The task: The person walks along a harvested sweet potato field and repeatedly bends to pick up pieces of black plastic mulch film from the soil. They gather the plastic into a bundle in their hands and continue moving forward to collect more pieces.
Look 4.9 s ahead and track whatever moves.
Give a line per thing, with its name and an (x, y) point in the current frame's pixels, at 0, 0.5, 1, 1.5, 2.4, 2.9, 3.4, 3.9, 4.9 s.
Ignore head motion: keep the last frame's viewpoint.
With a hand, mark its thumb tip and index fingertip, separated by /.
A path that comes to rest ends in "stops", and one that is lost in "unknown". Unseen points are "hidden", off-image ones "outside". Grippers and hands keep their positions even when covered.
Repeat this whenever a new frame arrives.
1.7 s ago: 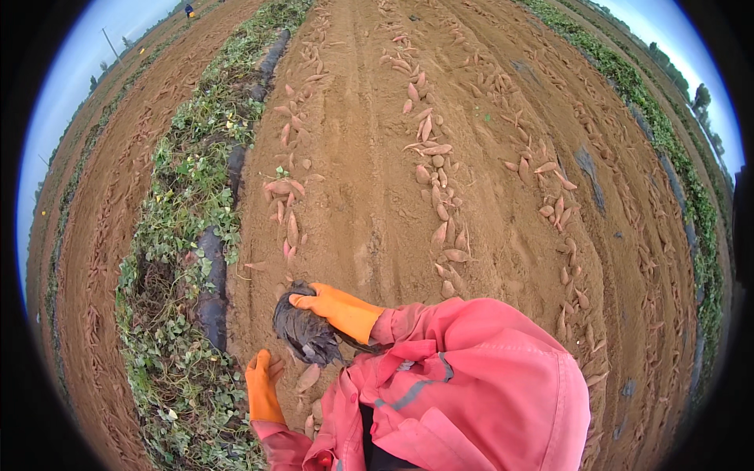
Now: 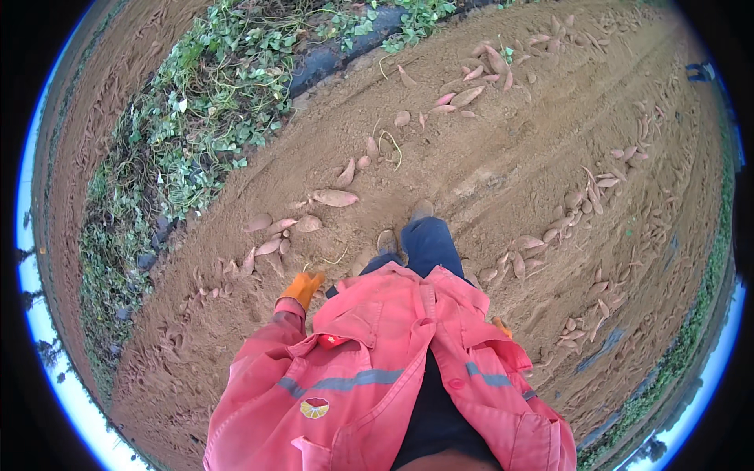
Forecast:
dirt-covered strip of black plastic film: hidden hidden hidden hidden hidden hidden (365, 85) (362, 85) outside
left hand: (324, 274)/(323, 280) (330, 262)/(329, 263) (301, 212)/(302, 221) (260, 101)/(262, 113) (291, 53)/(287, 62) (315, 45)/(316, 39) (314, 65)/(325, 56) (317, 60)/(326, 53) (338, 44)/(347, 34)
right hand: (492, 315)/(489, 317) (514, 241)/(516, 245) (494, 231)/(495, 238) (418, 217)/(423, 229) (396, 133)/(395, 143) (403, 70)/(404, 81) (355, 92)/(363, 109) (356, 83)/(361, 100) outside

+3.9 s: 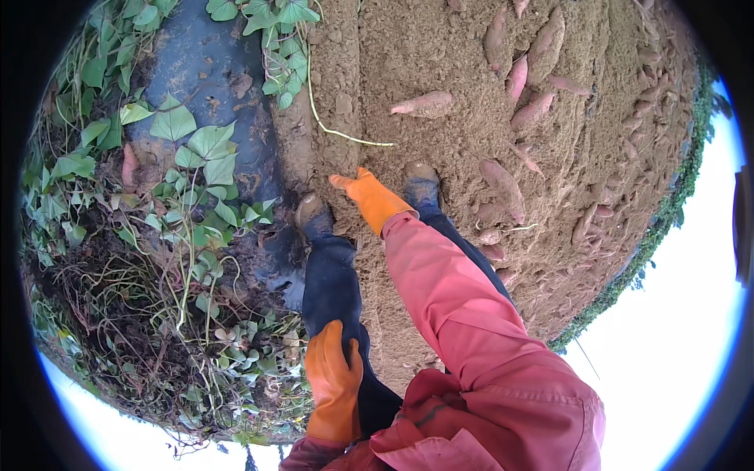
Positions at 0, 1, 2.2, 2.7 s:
left hand: (349, 341)/(336, 325) (387, 359)/(360, 344) unknown

